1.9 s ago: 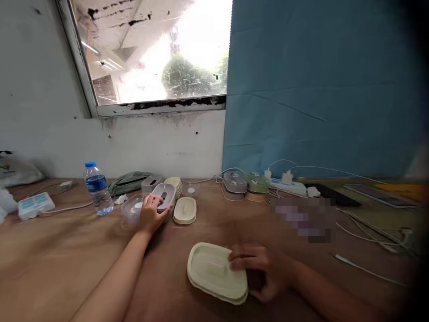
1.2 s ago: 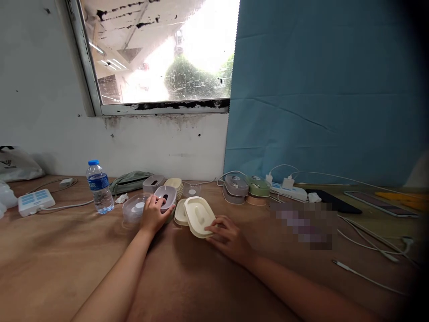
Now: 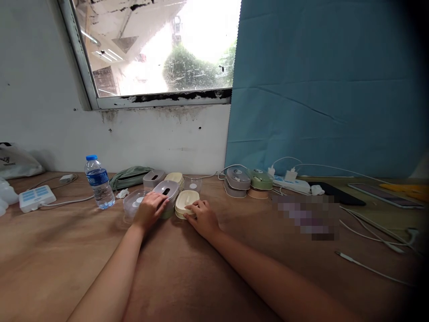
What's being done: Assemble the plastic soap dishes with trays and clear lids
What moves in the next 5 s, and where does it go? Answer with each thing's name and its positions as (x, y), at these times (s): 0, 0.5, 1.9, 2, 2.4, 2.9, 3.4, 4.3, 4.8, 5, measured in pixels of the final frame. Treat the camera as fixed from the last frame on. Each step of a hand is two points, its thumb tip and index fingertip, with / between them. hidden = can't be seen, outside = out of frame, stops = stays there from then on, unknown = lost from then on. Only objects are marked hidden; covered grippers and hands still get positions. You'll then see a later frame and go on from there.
grey slotted soap dish: (237, 179) (237, 179) (237, 179) (237, 179) (237, 179) (237, 179) (237, 179) (234, 180) (232, 189) (233, 208)
clear oval lid: (237, 174) (237, 174) (237, 174) (237, 174) (237, 174) (237, 174) (237, 174) (234, 174) (233, 184) (233, 202)
left hand: (168, 202)/(170, 200) (168, 199)/(169, 196) (163, 196)/(165, 192) (165, 197)/(166, 193) (170, 202)/(172, 199) (140, 196)/(146, 190) (147, 199)/(151, 197) (181, 211)/(185, 208) (185, 217)/(193, 210) (189, 219)/(195, 214)
right hand: (186, 214)/(186, 208) (187, 217)/(186, 211) (169, 208)/(167, 203) (170, 208)/(168, 203) (180, 204)/(180, 203) (171, 209)/(169, 197) (168, 210)/(164, 199) (233, 186)/(238, 173) (234, 199)/(237, 183) (240, 224)/(237, 203)

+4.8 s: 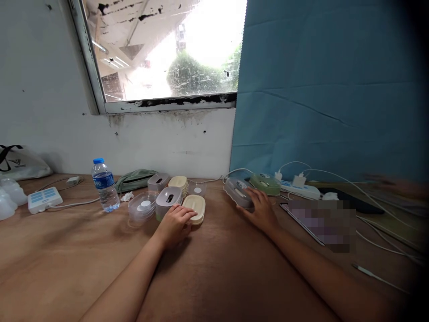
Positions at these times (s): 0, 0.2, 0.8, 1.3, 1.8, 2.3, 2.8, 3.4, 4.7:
grey slotted soap dish: (239, 194) (240, 214) (241, 243) (241, 250) (226, 251) (223, 249) (223, 250) (225, 246) (237, 243)
clear oval lid: (239, 189) (241, 208) (240, 236) (258, 211) (211, 184) (203, 185) (197, 187) stops
cream oval tray: hidden hidden (238, 242) (237, 246) (225, 248) (223, 247) (223, 248) (224, 243) (239, 266)
left hand: (190, 223)/(198, 216) (194, 224)/(201, 219) (198, 226)/(203, 217) (229, 272)/(234, 237) (210, 266)/(217, 248) (211, 264)/(214, 251) (211, 265)/(215, 252) (212, 254)/(215, 244) (222, 279)/(222, 225)
right hand: (240, 205)/(244, 188) (247, 231)/(245, 209) (252, 257)/(249, 232) (276, 212)/(260, 215) (213, 178)/(213, 178) unknown

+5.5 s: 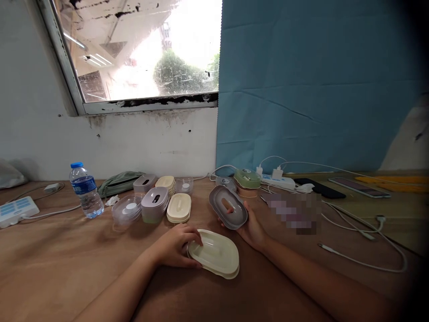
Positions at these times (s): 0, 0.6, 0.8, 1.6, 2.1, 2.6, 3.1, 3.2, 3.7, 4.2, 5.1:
grey slotted soap dish: (228, 207) (221, 207) (214, 205) (202, 186) stops
cream oval tray: (214, 253) (214, 256) (215, 257) (214, 256) (211, 241) (185, 203) (179, 201) stops
grey slotted soap dish: (227, 184) (227, 184) (227, 184) (227, 184) (227, 184) (227, 184) (227, 184) (227, 184) (225, 187) (229, 197) (230, 227)
clear oval lid: (227, 181) (227, 181) (227, 181) (227, 181) (227, 181) (227, 181) (227, 181) (227, 181) (226, 183) (229, 191) (232, 220)
left hand: (200, 272)/(205, 247) (190, 264)/(202, 253) (191, 264)/(201, 253) (191, 265)/(202, 252) (197, 257)/(200, 251) (191, 221)/(192, 218) (189, 211)/(188, 212) (190, 212)/(188, 212) (192, 215)/(188, 209) (187, 213)/(187, 210) (205, 239)/(209, 224)
right hand: (243, 201)/(230, 212) (230, 220)/(219, 212) (219, 220)/(215, 210) (199, 195)/(199, 191) (206, 194)/(201, 192) (227, 205)/(224, 211) (225, 205)/(222, 210) (225, 204)/(223, 209) (225, 200)/(223, 186) (233, 209)/(230, 197) (238, 242)/(232, 211)

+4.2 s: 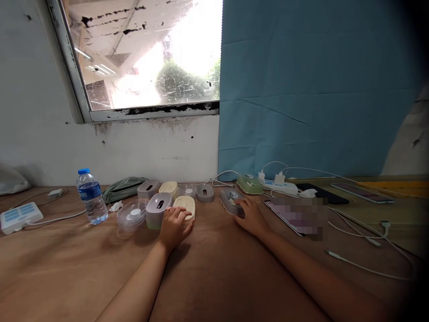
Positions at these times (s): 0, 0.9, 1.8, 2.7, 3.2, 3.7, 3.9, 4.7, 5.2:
grey slotted soap dish: (232, 202) (236, 233) (231, 256) (230, 257) (229, 257) (228, 258) (227, 256) (221, 235) (232, 206)
clear oval lid: (232, 197) (236, 226) (230, 244) (238, 209) (196, 186) (186, 190) stops
cream oval tray: hidden (233, 233) (229, 255) (228, 254) (227, 255) (225, 254) (224, 254) (221, 238) (222, 241)
left hand: (192, 219)/(191, 215) (210, 246)/(215, 230) (214, 283)/(217, 229) (216, 281)/(220, 240) (217, 282)/(218, 248) (222, 289)/(223, 236) (219, 283)/(218, 234) (215, 258)/(205, 221) (215, 260)/(208, 225)
right hand: (237, 215)/(233, 202) (244, 249)/(236, 217) (247, 273)/(228, 233) (251, 203)/(242, 205) (192, 177)/(193, 177) (184, 185)/(185, 186) (186, 187)/(187, 181) (238, 261)/(218, 221) (239, 213)/(230, 202)

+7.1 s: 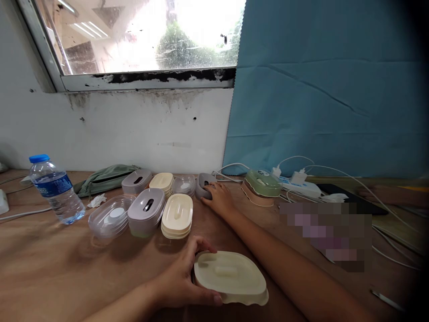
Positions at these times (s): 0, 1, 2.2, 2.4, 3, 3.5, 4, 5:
cream oval tray: (230, 276) (230, 276) (229, 276) (229, 276) (229, 277) (230, 280) (225, 269) (201, 224)
left hand: (219, 307)/(212, 253) (218, 308)/(213, 253) (219, 311)/(213, 254) (219, 311)/(213, 254) (218, 311)/(213, 254) outside/(217, 261) (227, 316)/(219, 268) (198, 263)/(205, 260)

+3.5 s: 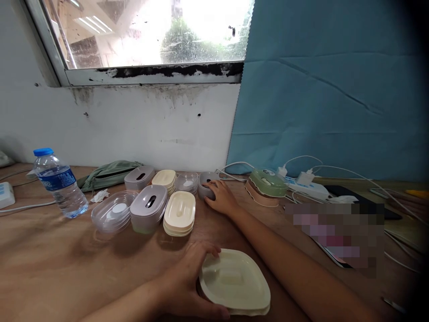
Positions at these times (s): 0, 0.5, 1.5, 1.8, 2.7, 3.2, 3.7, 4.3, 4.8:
cream oval tray: (234, 281) (229, 269) (204, 222) (178, 216) stops
green slotted soap dish: (268, 185) (268, 185) (268, 185) (268, 185) (268, 185) (265, 183) (260, 177) (241, 294) (235, 294)
clear oval lid: (268, 179) (268, 179) (268, 179) (268, 179) (268, 179) (267, 178) (264, 172) (240, 279) (248, 254)
left hand: outside/(220, 261) (230, 317)/(221, 268) (201, 262)/(208, 259) (184, 235)/(187, 232) (188, 240)/(191, 228) (190, 250)/(197, 245) (194, 262)/(204, 260) outside/(218, 261) outside/(213, 252)
right hand: (207, 197)/(203, 184) (232, 221)/(228, 221) (294, 290)/(289, 295) (289, 289)/(282, 292) (271, 243)/(266, 229) (261, 181)/(282, 174) (258, 191)/(282, 183) outside/(261, 276) (283, 298)/(264, 267)

